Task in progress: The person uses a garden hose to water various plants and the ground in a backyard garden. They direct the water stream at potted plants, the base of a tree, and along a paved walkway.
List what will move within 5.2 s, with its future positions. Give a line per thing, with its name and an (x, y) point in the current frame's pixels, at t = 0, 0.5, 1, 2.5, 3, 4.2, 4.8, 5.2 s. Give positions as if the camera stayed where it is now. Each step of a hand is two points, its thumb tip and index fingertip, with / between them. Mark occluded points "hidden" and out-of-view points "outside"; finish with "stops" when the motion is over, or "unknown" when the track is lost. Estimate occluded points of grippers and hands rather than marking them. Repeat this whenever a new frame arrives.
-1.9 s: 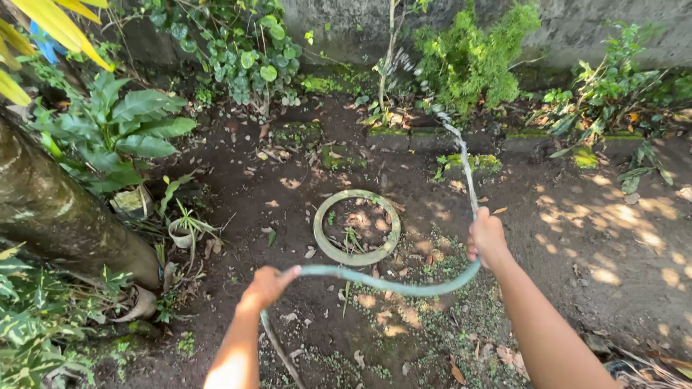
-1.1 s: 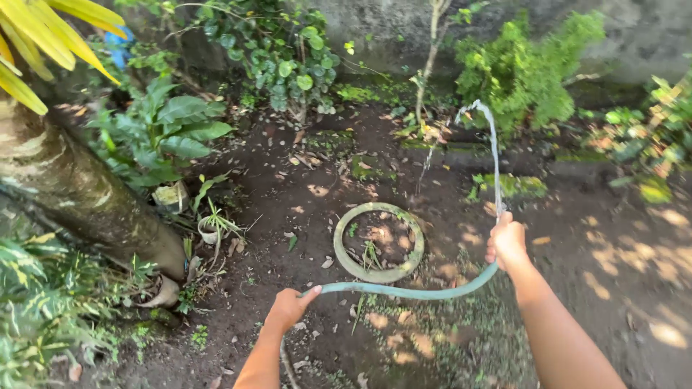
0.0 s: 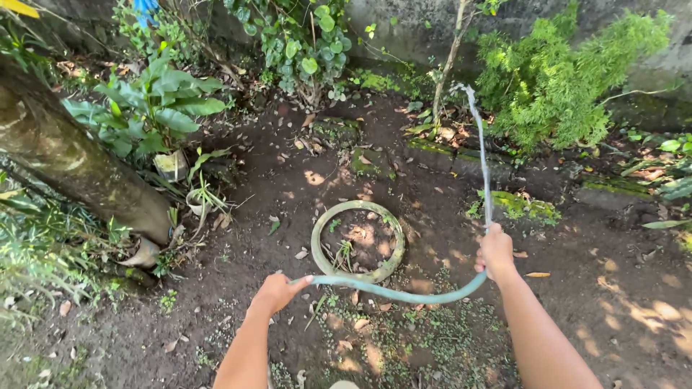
light blue-green garden hose: (400, 296) (401, 301) (389, 297) (388, 301) (389, 306) (385, 307) stops
left hand: (309, 282)/(290, 302) (310, 286)/(293, 305) (302, 282)/(283, 301) (304, 285)/(285, 305) (303, 289)/(282, 310) (299, 289)/(273, 304) (299, 288)/(269, 297) (301, 288)/(271, 298)
right hand: (496, 228)/(479, 244) (497, 232)/(483, 249) (488, 234)/(473, 249) (485, 239)/(469, 254) (482, 244)/(469, 261) (479, 244)/(466, 260) (471, 243)/(462, 254) (473, 242)/(463, 254)

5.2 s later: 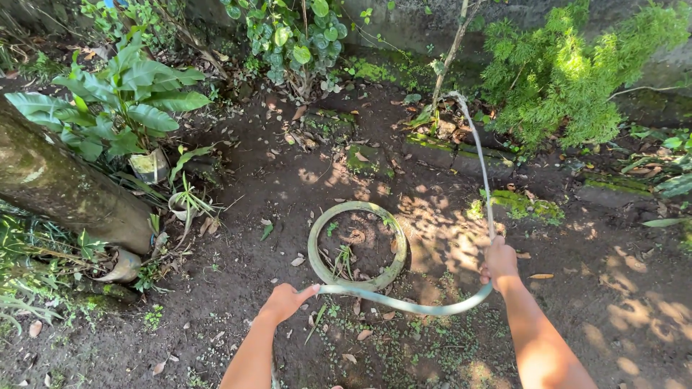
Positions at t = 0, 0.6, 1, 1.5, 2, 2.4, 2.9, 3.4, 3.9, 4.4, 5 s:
light blue-green garden hose: (404, 306) (404, 307) (412, 294) (431, 300) (456, 340) (476, 377) (483, 381) (504, 364) (497, 348) (477, 337) (436, 315)
left hand: (319, 286)/(288, 298) (317, 289)/(288, 303) (321, 291)/(292, 306) (354, 320)/(327, 348) (378, 362)/outside outside outside outside outside outside outside
right hand: (501, 241)/(491, 253) (496, 237)/(488, 251) (483, 225)/(481, 234) (473, 214)/(471, 227) (465, 241)/(476, 255) (457, 267)/(470, 281) (444, 271)/(459, 289) (468, 262)/(485, 275) (461, 252)/(479, 264) (444, 235)/(458, 251) (402, 204)/(408, 222)

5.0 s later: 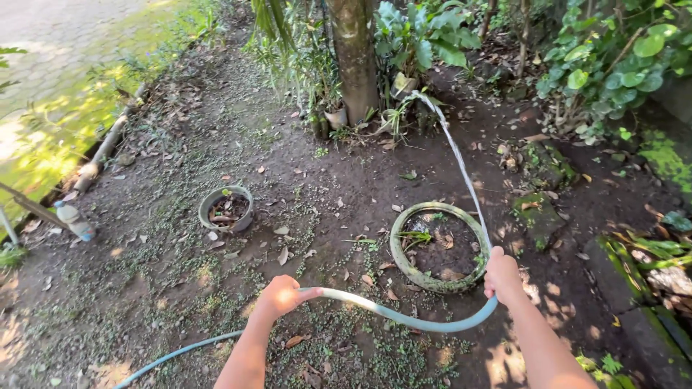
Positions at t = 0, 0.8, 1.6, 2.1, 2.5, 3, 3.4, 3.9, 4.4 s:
light blue-green garden hose: (409, 321) (412, 316) (412, 316) (411, 315) (410, 313) (411, 312) (411, 313) (409, 313) (382, 305)
left hand: (318, 293)/(294, 305) (328, 293)/(295, 301) (329, 292)/(297, 301) (329, 292)/(297, 302) (329, 291)/(298, 304) (329, 290)/(301, 304) (330, 291)/(301, 304) (325, 289)/(296, 299) (292, 285)/(269, 299)
right hand: (497, 252)/(485, 269) (498, 244)/(491, 259) (491, 246)/(488, 260) (489, 244)/(487, 258) (488, 241)/(486, 255) (488, 238)/(483, 253) (491, 242)/(487, 255) (492, 239)/(486, 257) (463, 235)/(455, 252)

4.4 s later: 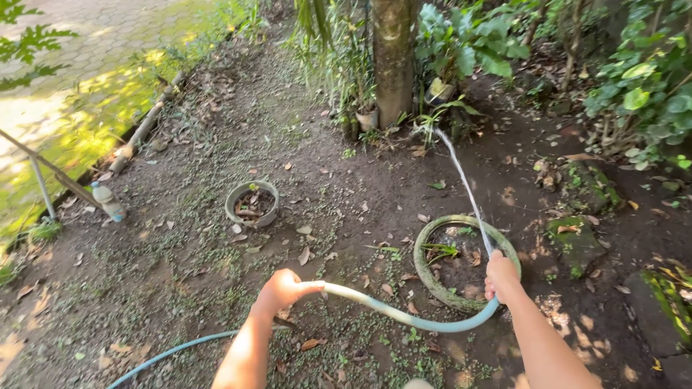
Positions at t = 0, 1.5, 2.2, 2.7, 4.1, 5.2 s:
light blue-green garden hose: (409, 320) (360, 251) (349, 242) (341, 245) (319, 229) (323, 231)
left hand: (320, 290)/(296, 302) (292, 217)/(262, 224) (281, 206)/(257, 215) (273, 206)/(253, 217) (251, 201)/(233, 215) (258, 201)/(237, 211)
right hand: (497, 255)/(486, 273) (435, 216)/(431, 224) (433, 211)/(424, 223) (428, 216)/(418, 227) (405, 188)/(394, 202) (410, 189)/(397, 205)

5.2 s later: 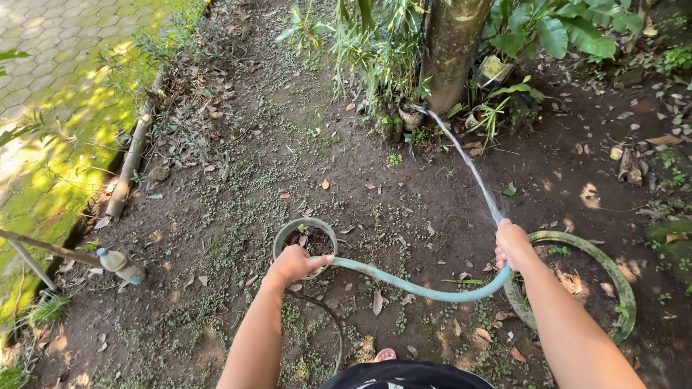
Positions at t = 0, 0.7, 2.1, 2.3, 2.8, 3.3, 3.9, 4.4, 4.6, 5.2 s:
light blue-green garden hose: (417, 290) (418, 289) (426, 277) (439, 245) (558, 66) outside outside outside outside outside
left hand: (332, 261)/(307, 276) (307, 269)/(324, 263) (339, 233)/(308, 246) (352, 194)/(309, 195) outside outside outside outside outside outside
right hand: (508, 222)/(495, 243) (509, 223)/(496, 243) (518, 212)/(509, 233) (539, 193)/(535, 207) outside outside outside outside outside outside

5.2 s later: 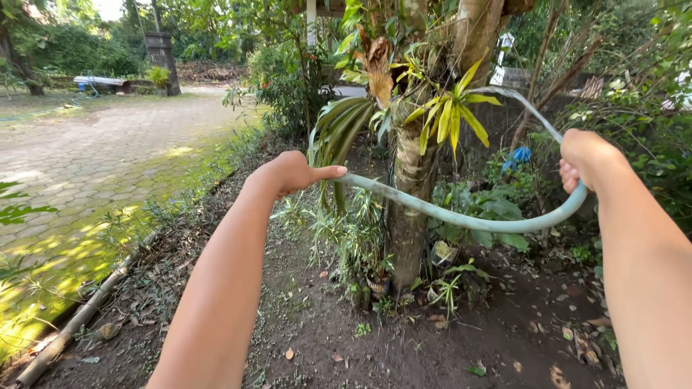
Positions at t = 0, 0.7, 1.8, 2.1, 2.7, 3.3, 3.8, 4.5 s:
light blue-green garden hose: (460, 219) (447, 208) stops
left hand: (349, 170)/(303, 184) (335, 163)/(289, 181) (333, 164)/(287, 175) (333, 164)/(288, 178) (333, 163)/(288, 179) (335, 164)/(288, 171) (334, 164)/(288, 179) (334, 166)/(287, 173)
right hand: (576, 140)/(563, 159) (566, 117)/(555, 136) (562, 114)/(551, 133) (563, 116)/(551, 132) (561, 115)/(551, 130) (565, 116)/(552, 130) (564, 117)/(547, 132) (555, 114)/(544, 133)

